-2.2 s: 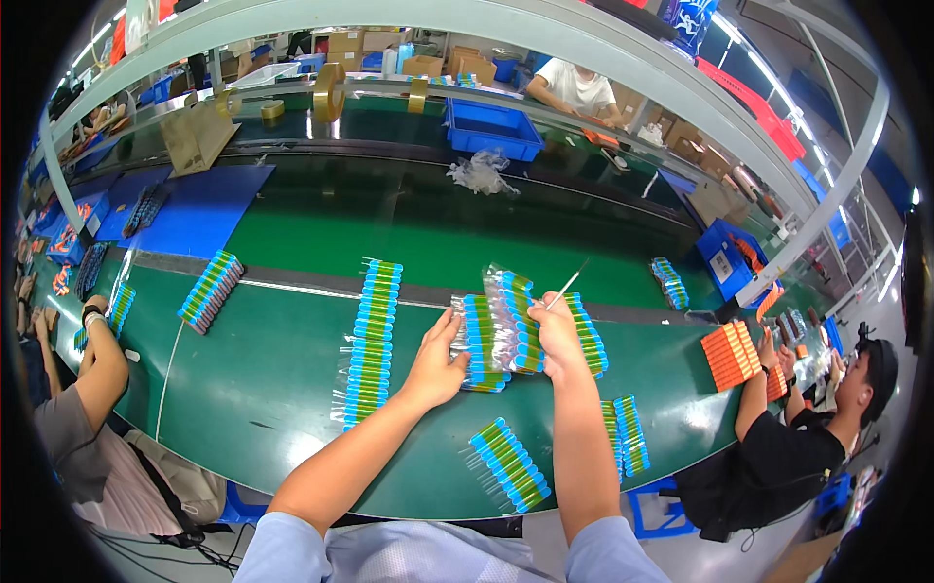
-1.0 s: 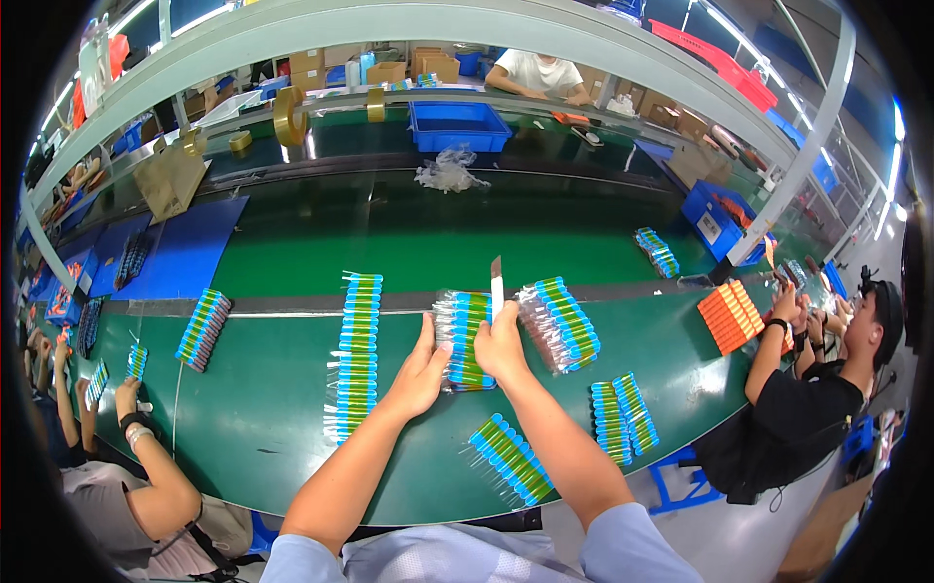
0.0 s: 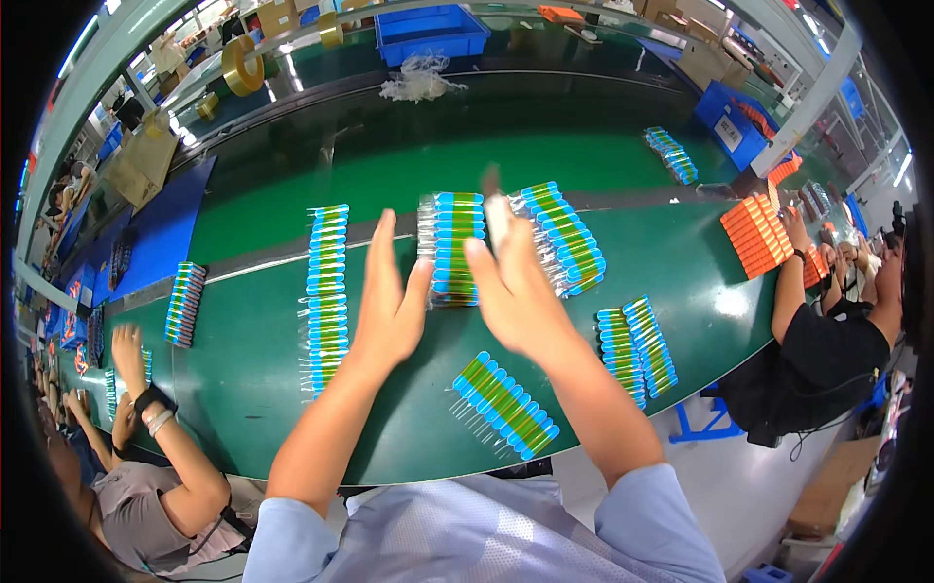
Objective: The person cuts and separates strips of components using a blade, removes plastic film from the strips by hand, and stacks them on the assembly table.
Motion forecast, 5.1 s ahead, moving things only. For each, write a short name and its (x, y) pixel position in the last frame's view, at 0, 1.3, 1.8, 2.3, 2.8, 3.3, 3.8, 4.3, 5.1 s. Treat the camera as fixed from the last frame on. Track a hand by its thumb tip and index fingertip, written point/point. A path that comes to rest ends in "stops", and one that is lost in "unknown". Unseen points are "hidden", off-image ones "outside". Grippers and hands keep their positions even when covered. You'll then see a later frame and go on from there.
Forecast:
white-handled blade: (496, 207) (528, 367) stops
short blue-green strip with orange back: (504, 407) (458, 375) (475, 404) (480, 431) (563, 386) (466, 485) (446, 456) (422, 438) (444, 438)
left hand: (427, 268)/(396, 227) (384, 388)/(352, 352) (443, 428)/(448, 417) (451, 471)/(456, 464) (455, 495)/(448, 423) (466, 476)/(492, 460) (441, 435)/(454, 423) (437, 449)/(452, 427) (428, 443)/(443, 435)
right hand: (478, 254)/(505, 223) (477, 414)/(504, 381) (472, 425)/(514, 387) (523, 450)/(499, 378) (527, 426)/(561, 399) (465, 460)/(460, 456) (443, 441)/(442, 443) (430, 451)/(418, 444) (429, 444)/(420, 427)

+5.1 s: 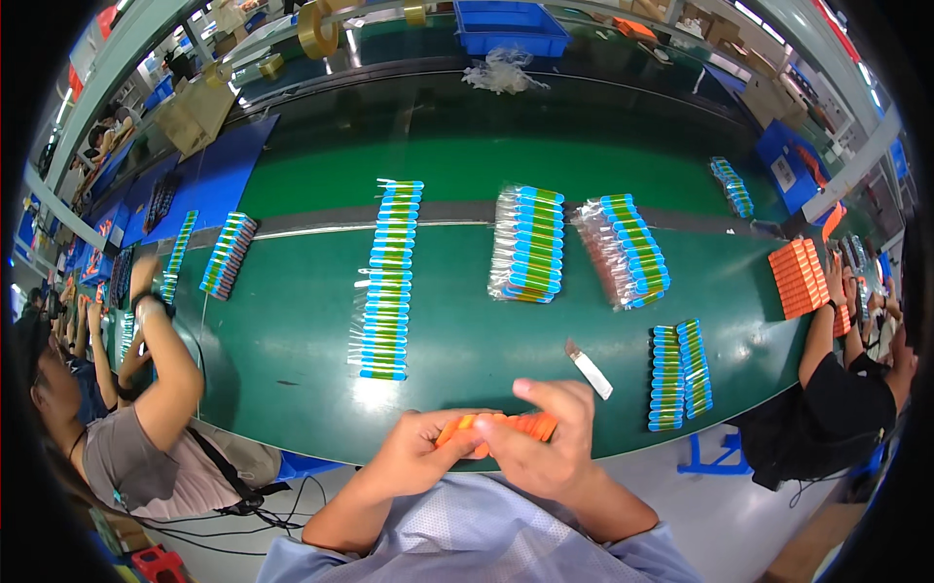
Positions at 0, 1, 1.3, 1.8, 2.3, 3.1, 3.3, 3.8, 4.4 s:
short blue-green strip with orange back: (493, 430) (453, 421) (458, 391) (458, 409) (479, 403) (487, 407) (491, 394) (449, 400) (437, 396)
left hand: (475, 433)/(490, 427) (480, 419)/(483, 412) (469, 390)/(470, 380) (457, 404)/(451, 387) (457, 397)/(470, 385) (475, 433)/(480, 372) (504, 456)/(511, 381) (487, 449)/(459, 369) (490, 417)/(469, 370)
right hand: (486, 433)/(487, 415) (493, 440)/(492, 434) (468, 476)/(470, 473) (510, 434)/(498, 424) (525, 438)/(508, 427) (531, 428)/(535, 403) (518, 426)/(541, 379) (523, 440)/(539, 393) (519, 437)/(512, 422)

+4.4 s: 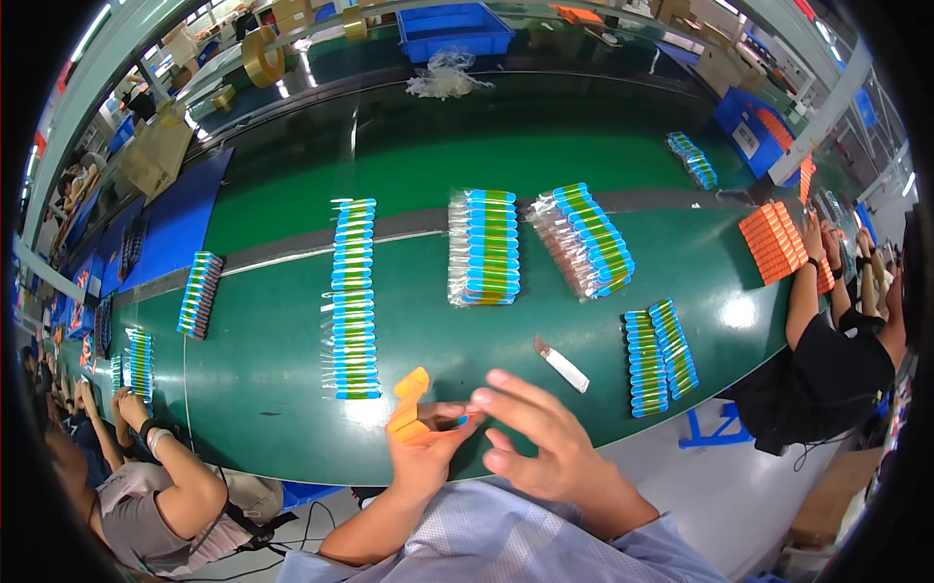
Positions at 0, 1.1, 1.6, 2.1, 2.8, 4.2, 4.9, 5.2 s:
short blue-green strip with orange back: (413, 410) (422, 412) (420, 388) (408, 410) (496, 434) (457, 437) (470, 435) (442, 421)
piece of clear plastic film: hidden (466, 424) (433, 435) (502, 460) (506, 467) hidden (481, 446) (499, 424)
left hand: (469, 424)/(441, 380) (458, 418)/(414, 380) (438, 378)/(436, 357) (436, 413)/(406, 360) (507, 466)/(496, 426) (474, 436)/(443, 441) (459, 435)/(467, 423) (429, 416)/(430, 413)
right hand: (495, 442)/(479, 430) (471, 439)/(475, 437) (444, 501)/(447, 499) (559, 485)/(565, 481) (557, 480)/(551, 474) (477, 444)/(478, 430) (495, 429)/(497, 428) (523, 426)/(533, 423)

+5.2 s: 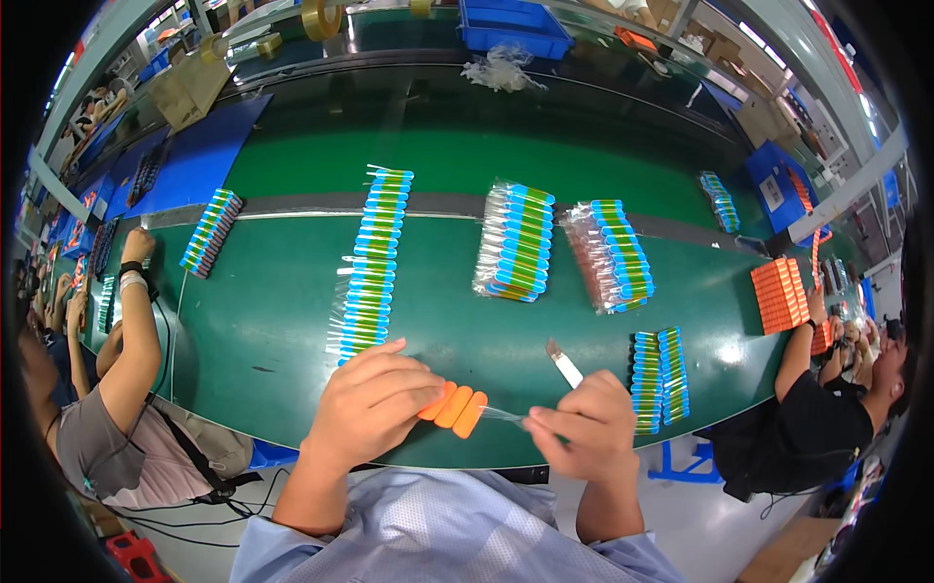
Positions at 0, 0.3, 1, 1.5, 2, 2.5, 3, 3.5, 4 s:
short blue-green strip with orange back: (450, 405) (433, 411) (450, 406) (442, 405) (443, 395) (435, 391) (422, 377) (432, 376) (462, 387)
piece of clear plastic film: (505, 417) (624, 389) (564, 384) (530, 383) (691, 226) (544, 56) (524, 83) (492, 91) hidden
left hand: (436, 398)/(440, 394) (422, 399)/(426, 403) (447, 427)/(464, 411) (435, 443)/(439, 400) (461, 450)/(467, 419) (463, 451)/(463, 408) (465, 441)/(457, 406) (465, 440)/(465, 394) (464, 443)/(470, 396)
right hand: (527, 423)/(540, 421) (612, 403)/(626, 395) (568, 394)/(571, 385) (543, 382)/(531, 380) (699, 227)/(705, 213) (547, 63)/(545, 56) (521, 86)/(527, 89) (497, 97)/(504, 82) (530, 67)/(533, 68)

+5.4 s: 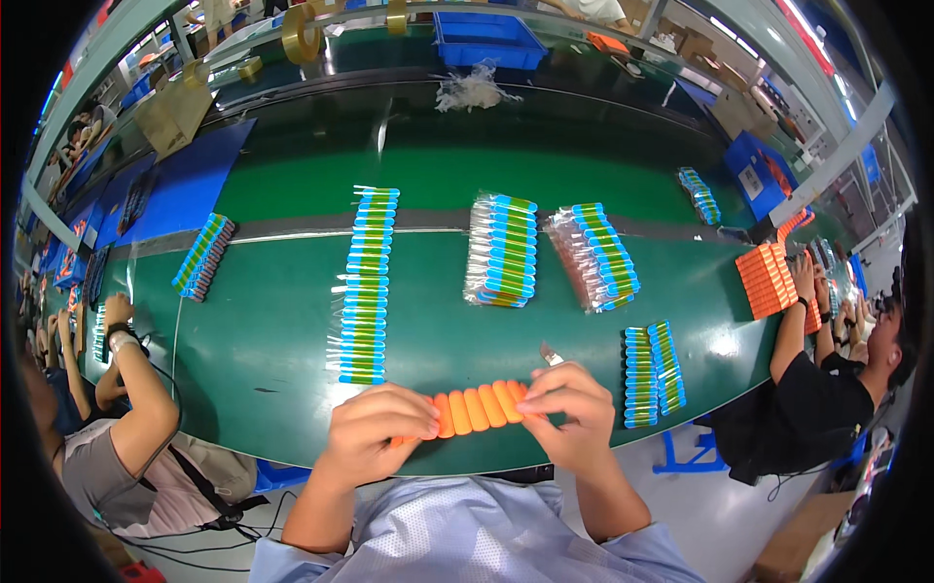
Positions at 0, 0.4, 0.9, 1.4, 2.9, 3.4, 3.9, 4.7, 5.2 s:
short blue-green strip with orange back: (470, 410) (468, 411) (479, 423) (481, 428) (446, 398) (452, 399) (458, 404) (502, 443) (549, 386)
long blue-green strip: (366, 284) (366, 284) (366, 284) (366, 284) (366, 284) (366, 284) (366, 284) (366, 284) (391, 336)
left hand: (439, 428)/(434, 424) (434, 437)/(432, 443) (438, 442)/(446, 438) (477, 441)/(475, 427) (403, 393)/(402, 374) (412, 409)/(405, 358) (415, 415)/(415, 385) (471, 462)/(476, 470) (402, 325)/(411, 294)
right hand: (516, 411)/(518, 405) (530, 417)/(541, 425) (526, 437)/(536, 445) (526, 427)/(540, 430) (489, 406)/(515, 401) (518, 397)/(532, 363) (525, 405)/(523, 383) (495, 469)/(483, 421) (565, 384)/(551, 354)

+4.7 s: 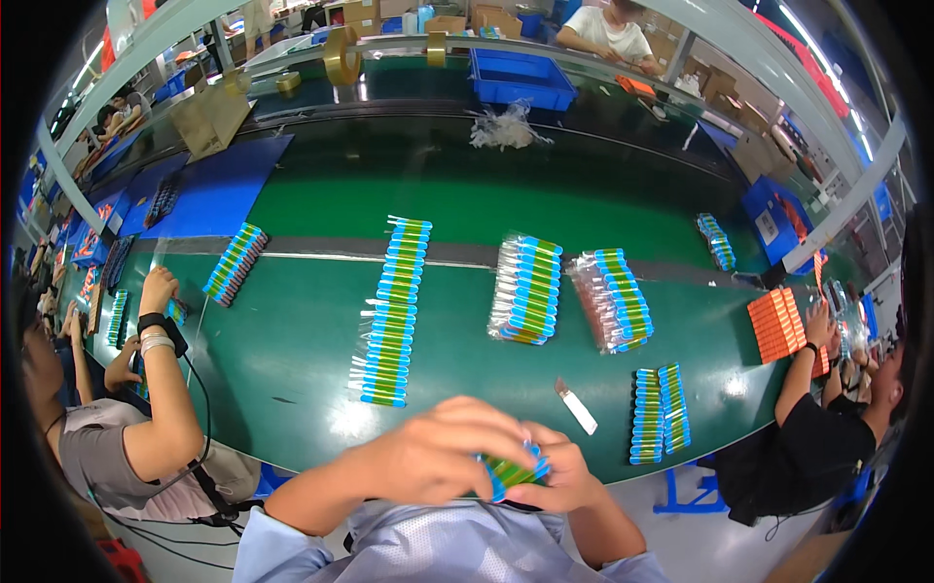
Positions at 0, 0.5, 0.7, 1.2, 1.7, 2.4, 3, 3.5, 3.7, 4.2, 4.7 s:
short blue-green strip with orange back: (514, 468) (560, 419) (541, 412) (449, 274) (445, 289) (432, 292) (429, 299) (441, 293) stops
long blue-green strip: (394, 310) (413, 362) (429, 424) (424, 423) (423, 415) (423, 416) (416, 415) stops
left hand: (484, 482)/(488, 490) (425, 352)/(435, 324) (435, 395)/(447, 370) (432, 401)/(438, 367) (431, 407)/(438, 374) stops
right hand: (503, 492)/(497, 447) (575, 418)/(564, 389) (555, 398)/(545, 372) (457, 265)/(456, 238) (455, 276)/(455, 255) (439, 283)/(440, 269) (453, 270)/(448, 248) (450, 247)/(446, 243) (453, 249)/(450, 247) (454, 270)/(451, 258) (436, 267)/(447, 256)

